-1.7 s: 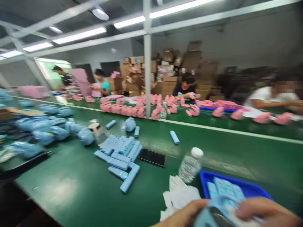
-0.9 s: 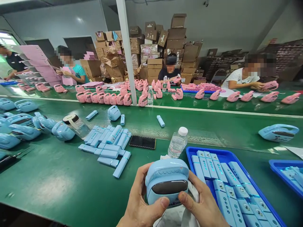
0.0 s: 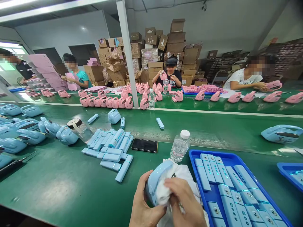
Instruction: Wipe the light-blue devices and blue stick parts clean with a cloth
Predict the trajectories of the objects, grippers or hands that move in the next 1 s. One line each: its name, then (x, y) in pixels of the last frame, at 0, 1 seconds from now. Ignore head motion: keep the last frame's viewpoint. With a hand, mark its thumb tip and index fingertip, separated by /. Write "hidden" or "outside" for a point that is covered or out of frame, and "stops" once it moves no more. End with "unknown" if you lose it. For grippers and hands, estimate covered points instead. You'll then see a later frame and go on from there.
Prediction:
white cloth: (164, 189) (171, 183)
light-blue device with handle: (159, 182) (148, 175)
left hand: (167, 197)/(153, 173) (137, 172)/(140, 169)
right hand: (175, 188)/(166, 183) (173, 181)/(167, 177)

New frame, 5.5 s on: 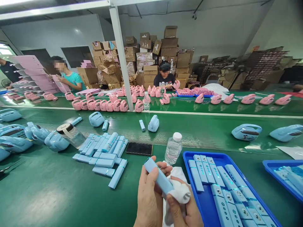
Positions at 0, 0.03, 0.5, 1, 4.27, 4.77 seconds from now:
white cloth: (180, 192) (183, 190) (191, 184) (174, 192) hidden (195, 192)
blue stick part: (159, 177) (160, 177) (167, 182) (159, 175) (155, 130) (155, 130)
blue stick part: hidden hidden hidden hidden (161, 197) (176, 207)
left hand: (154, 166)/(154, 161) (155, 166)/(155, 162) (178, 190)/(170, 175) (165, 173)/(164, 168) (160, 178)/(173, 184) (172, 195)/(188, 203)
right hand: (173, 187)/(172, 179) (173, 187)/(172, 179) (188, 179)/(181, 178) (173, 186)/(169, 172) unknown

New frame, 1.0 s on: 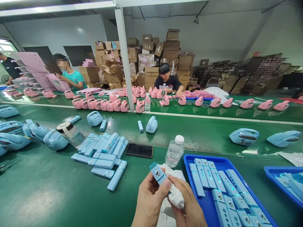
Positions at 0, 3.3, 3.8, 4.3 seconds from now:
white cloth: (176, 196) hidden (198, 196) (192, 197)
blue stick part: (161, 178) (156, 131) stops
blue stick part: hidden (162, 201) (177, 212) (167, 199)
left hand: (168, 176)/(165, 171) (163, 181)/(176, 188) (175, 199)/(190, 208) (171, 184)/(172, 179)

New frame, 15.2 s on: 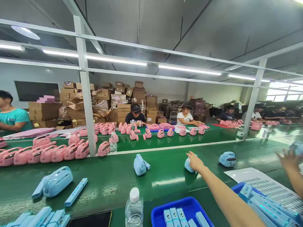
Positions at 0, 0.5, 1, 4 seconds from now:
light-blue device with handle: (190, 165) (189, 165) outside outside
right hand: (184, 160)/(185, 155) (190, 164)/(191, 161) outside outside

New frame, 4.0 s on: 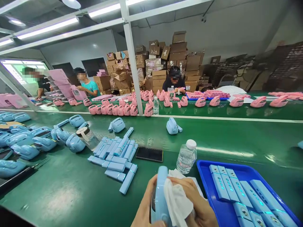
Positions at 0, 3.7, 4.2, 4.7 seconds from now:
white cloth: (178, 201) (223, 224) (208, 211) (195, 200)
light-blue device with handle: (161, 197) (221, 131) stops
blue stick part: hidden (198, 193) (182, 208) (190, 223)
right hand: (176, 196)/(167, 184) (211, 223)/(202, 204) unknown

